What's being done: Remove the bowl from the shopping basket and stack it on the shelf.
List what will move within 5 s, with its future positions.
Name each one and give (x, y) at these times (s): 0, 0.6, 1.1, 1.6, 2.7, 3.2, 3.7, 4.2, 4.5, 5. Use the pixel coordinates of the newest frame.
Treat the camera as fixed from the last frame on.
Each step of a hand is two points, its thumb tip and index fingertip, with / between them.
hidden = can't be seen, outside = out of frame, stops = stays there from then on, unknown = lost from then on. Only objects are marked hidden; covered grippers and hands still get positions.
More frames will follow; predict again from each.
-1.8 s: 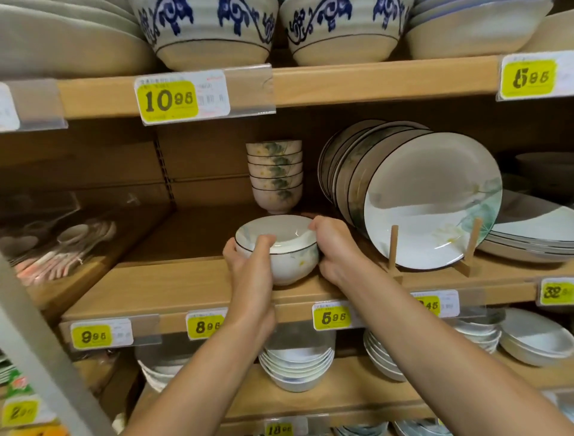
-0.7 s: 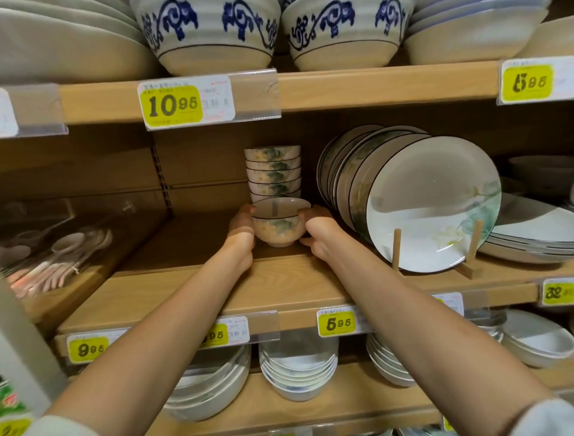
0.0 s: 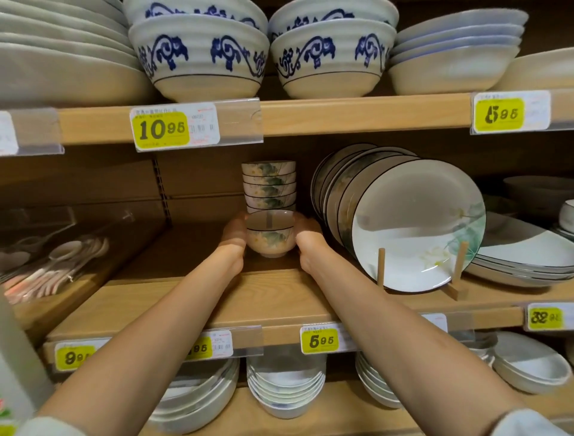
left hand: (245, 214)/(257, 218) (31, 418)/(88, 380) unknown
right hand: (293, 213)/(295, 217) (229, 318)/(207, 321) outside outside outside outside outside outside outside outside

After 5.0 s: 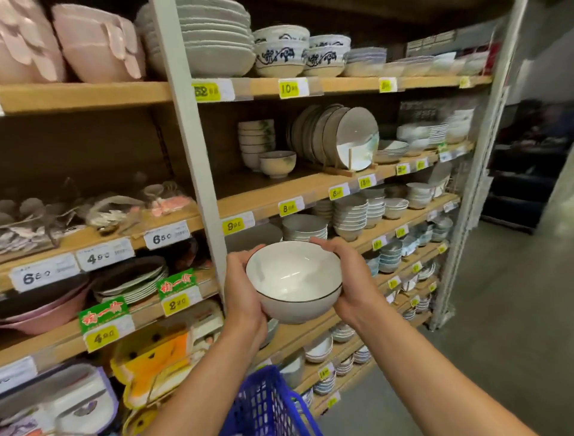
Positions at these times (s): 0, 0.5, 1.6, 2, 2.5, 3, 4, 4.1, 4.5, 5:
white floral bowl with dark rim: (294, 281) (389, 222) (301, 174) (295, 175) (295, 175) (294, 178) (299, 168) (299, 153) (275, 140) (272, 153)
left hand: (249, 251)/(271, 243) (359, 197)/(383, 193) (289, 163)/(288, 163) (288, 167)/(284, 163) (300, 168)/(282, 168) (288, 172)/(286, 167) (287, 154)/(300, 155) (285, 139)/(297, 140) (263, 124)/(276, 130) (263, 140)/(268, 145)
right hand: (320, 246)/(306, 243) (415, 190)/(400, 191) (317, 163)/(307, 157) (307, 164)/(302, 159) (304, 164)/(298, 163) (306, 165)/(297, 165) (312, 153)/(303, 155) (315, 138)/(301, 142) (287, 124)/(280, 127) (285, 134)/(278, 141)

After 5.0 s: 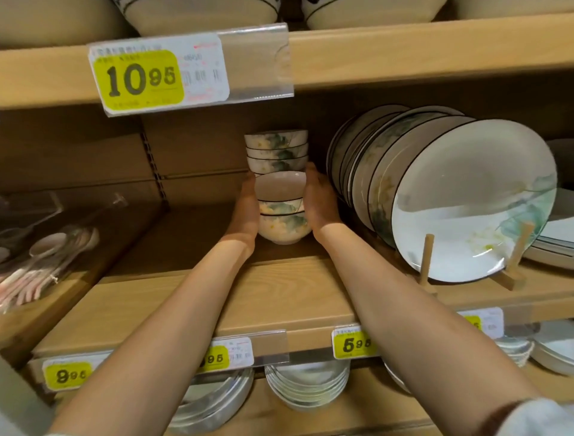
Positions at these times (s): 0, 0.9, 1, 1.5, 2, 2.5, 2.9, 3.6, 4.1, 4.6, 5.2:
left hand: (253, 174)/(274, 179) (252, 177)/(268, 183) (242, 175)/(264, 178) (198, 230)/(226, 223) outside unknown
right hand: (310, 163)/(306, 170) (310, 160)/(318, 166) (312, 159)/(324, 162) (323, 240)/(293, 247) outside outside outside outside outside outside outside

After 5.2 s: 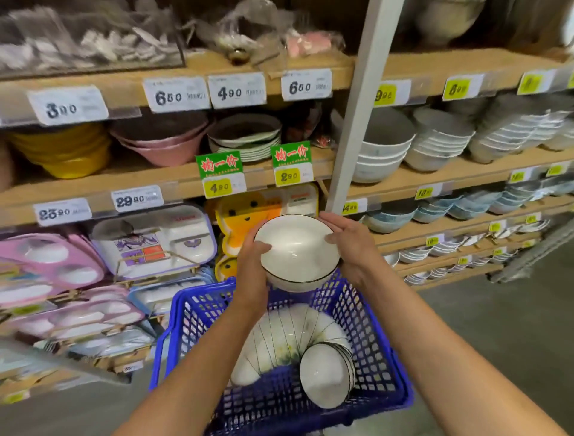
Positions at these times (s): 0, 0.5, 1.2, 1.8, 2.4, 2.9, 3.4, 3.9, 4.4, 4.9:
white floral bowl with dark rim: (297, 253) (338, 181) outside outside (519, 42) (497, 43) (495, 42) (497, 40) stops
left hand: (269, 246)/(274, 222) (298, 163)/(308, 133) outside outside (501, 14)/(504, 7) (476, 27)/(484, 17) (482, 21)/(487, 21) (479, 18)/(489, 21) (480, 18)/(488, 21) (488, 16)/(503, 16)
right hand: (328, 244)/(319, 218) (381, 147)/(386, 117) outside outside (557, 24)/(543, 7) (515, 24)/(513, 7) (517, 22)/(515, 2) (518, 22)/(507, 20) (538, 14)/(522, 14) (524, 24)/(519, 5)

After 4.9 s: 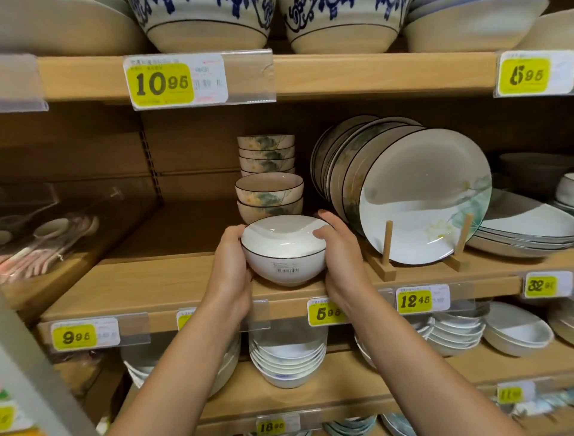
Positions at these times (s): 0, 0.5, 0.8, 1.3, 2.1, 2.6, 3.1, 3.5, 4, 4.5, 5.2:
white floral bowl with dark rim: (284, 250) (284, 248) (281, 247) (281, 247) (268, 171) (270, 176) (269, 176) stops
left hand: (248, 228)/(267, 229) (234, 225)/(249, 228) (243, 227)/(273, 230) (238, 221)/(268, 221) (234, 142)/(253, 152) (239, 151)/(257, 162) (238, 156)/(260, 165) (206, 149)/(220, 150) (119, 274)/(168, 263) outside outside
right hand: (314, 231)/(316, 207) (320, 224)/(313, 221) (310, 225)/(305, 218) (316, 214)/(315, 211) (298, 133)/(292, 139) (301, 147)/(292, 155) (297, 144)/(295, 151) (299, 153)/(294, 157) (282, 262)/(264, 258) outside outside

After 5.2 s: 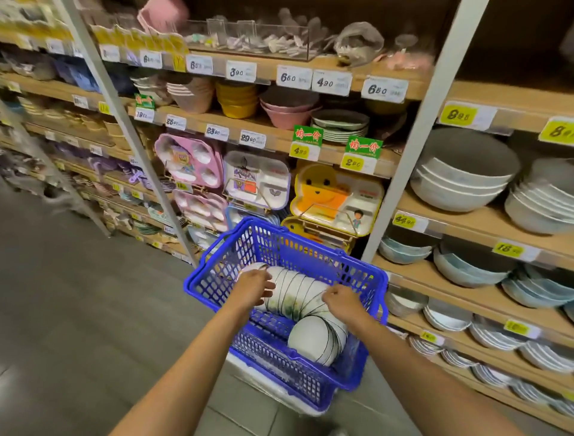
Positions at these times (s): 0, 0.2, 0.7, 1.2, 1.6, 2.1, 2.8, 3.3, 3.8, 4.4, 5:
white floral bowl with dark rim: (309, 339) (309, 339) (307, 340) (308, 339) (316, 291) (339, 171) outside outside outside outside outside
left hand: (265, 275)/(274, 279) (271, 279)/(276, 285) (293, 324)/(290, 333) (296, 326)/(293, 336) (299, 281)/(299, 278) (314, 143)/(331, 143) outside outside outside outside outside
right hand: (323, 297)/(324, 303) (322, 308)/(325, 312) (333, 332)/(335, 316) (336, 329)/(336, 316) (340, 285)/(339, 278) (374, 175)/(363, 173) outside outside outside outside outside

